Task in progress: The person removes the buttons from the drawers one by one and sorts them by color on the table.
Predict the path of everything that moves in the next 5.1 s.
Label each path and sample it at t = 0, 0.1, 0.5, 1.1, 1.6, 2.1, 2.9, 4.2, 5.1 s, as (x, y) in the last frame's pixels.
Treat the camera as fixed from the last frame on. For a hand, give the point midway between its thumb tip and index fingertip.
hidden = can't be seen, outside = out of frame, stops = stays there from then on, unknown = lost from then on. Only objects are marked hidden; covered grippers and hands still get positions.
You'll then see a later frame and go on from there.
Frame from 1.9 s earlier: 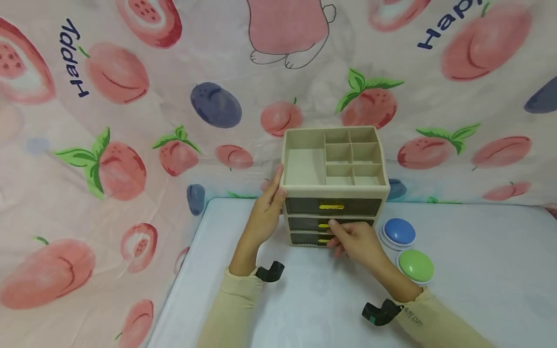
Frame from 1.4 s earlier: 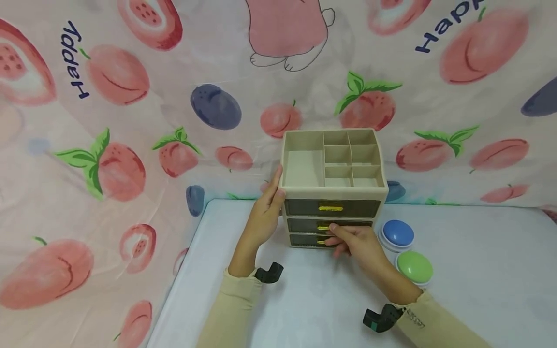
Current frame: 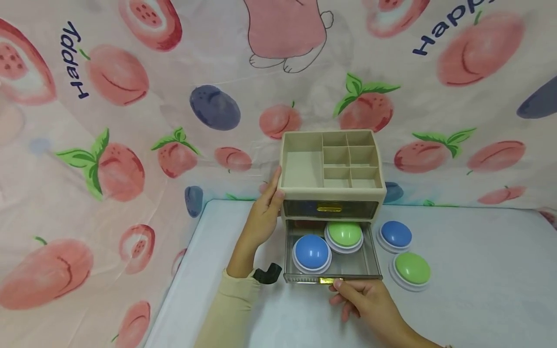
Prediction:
right hand: (334, 286) (333, 287) (333, 287) (333, 287) (335, 288) (316, 246) (306, 251) stops

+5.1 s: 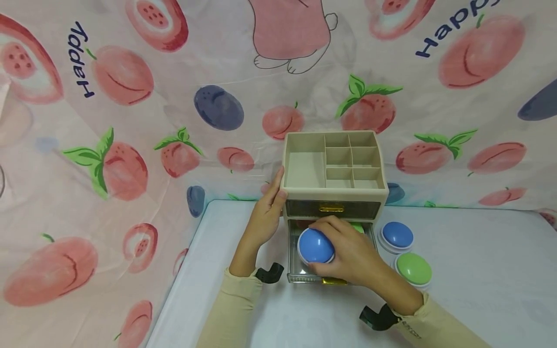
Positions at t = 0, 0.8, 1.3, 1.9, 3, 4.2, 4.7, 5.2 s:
blue push button with white base: (316, 247) (350, 235) (390, 231) (430, 225) (438, 236) (436, 239) stops
right hand: (309, 247) (343, 233) (385, 227) (424, 219) (436, 229) (433, 233) unknown

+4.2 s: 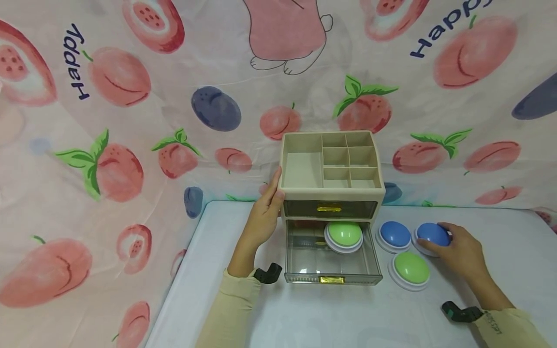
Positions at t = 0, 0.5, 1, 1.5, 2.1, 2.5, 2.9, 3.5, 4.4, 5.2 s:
green push button with white base: (345, 236) (345, 236) (345, 236) (345, 236) (345, 236) (345, 236) (345, 236) (343, 235) (340, 242) (339, 249)

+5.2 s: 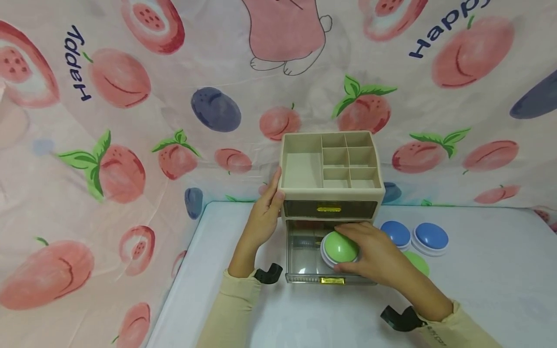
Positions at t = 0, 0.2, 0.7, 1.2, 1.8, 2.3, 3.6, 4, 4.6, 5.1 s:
green push button with white base: (339, 248) (339, 248) (339, 250) (343, 246) (397, 239) (455, 244) (452, 275) (446, 273) stops
right hand: (335, 248) (336, 248) (335, 250) (338, 246) (390, 236) (446, 240) (447, 267) (441, 268) stops

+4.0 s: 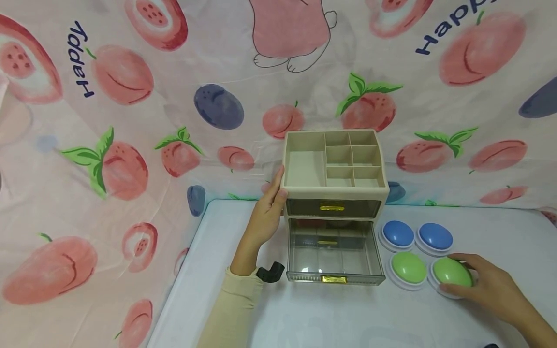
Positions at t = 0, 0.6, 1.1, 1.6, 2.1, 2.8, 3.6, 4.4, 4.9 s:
translucent drawer with gold handle: (334, 256) (334, 256) (334, 256) (334, 256) (334, 256) (334, 256) (334, 256) (333, 253) (330, 235)
right hand: (445, 270) (445, 266) (445, 265) (446, 261) (418, 254) (374, 265) (334, 281) (329, 274) (327, 236)

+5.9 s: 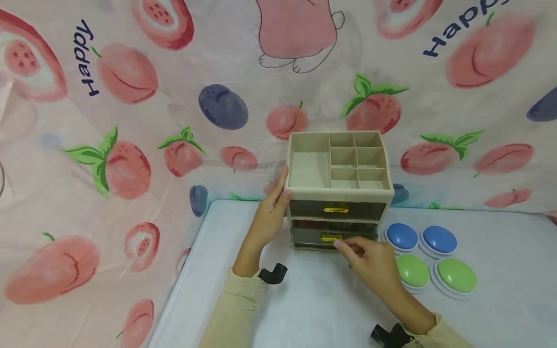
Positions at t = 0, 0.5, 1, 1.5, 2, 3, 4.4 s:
translucent drawer with gold handle: (331, 244) (331, 244) (331, 244) (330, 244) (331, 246) (334, 267) (332, 269)
right hand: (339, 244) (337, 241) (335, 238) (336, 250) (333, 251) (337, 296) (317, 259)

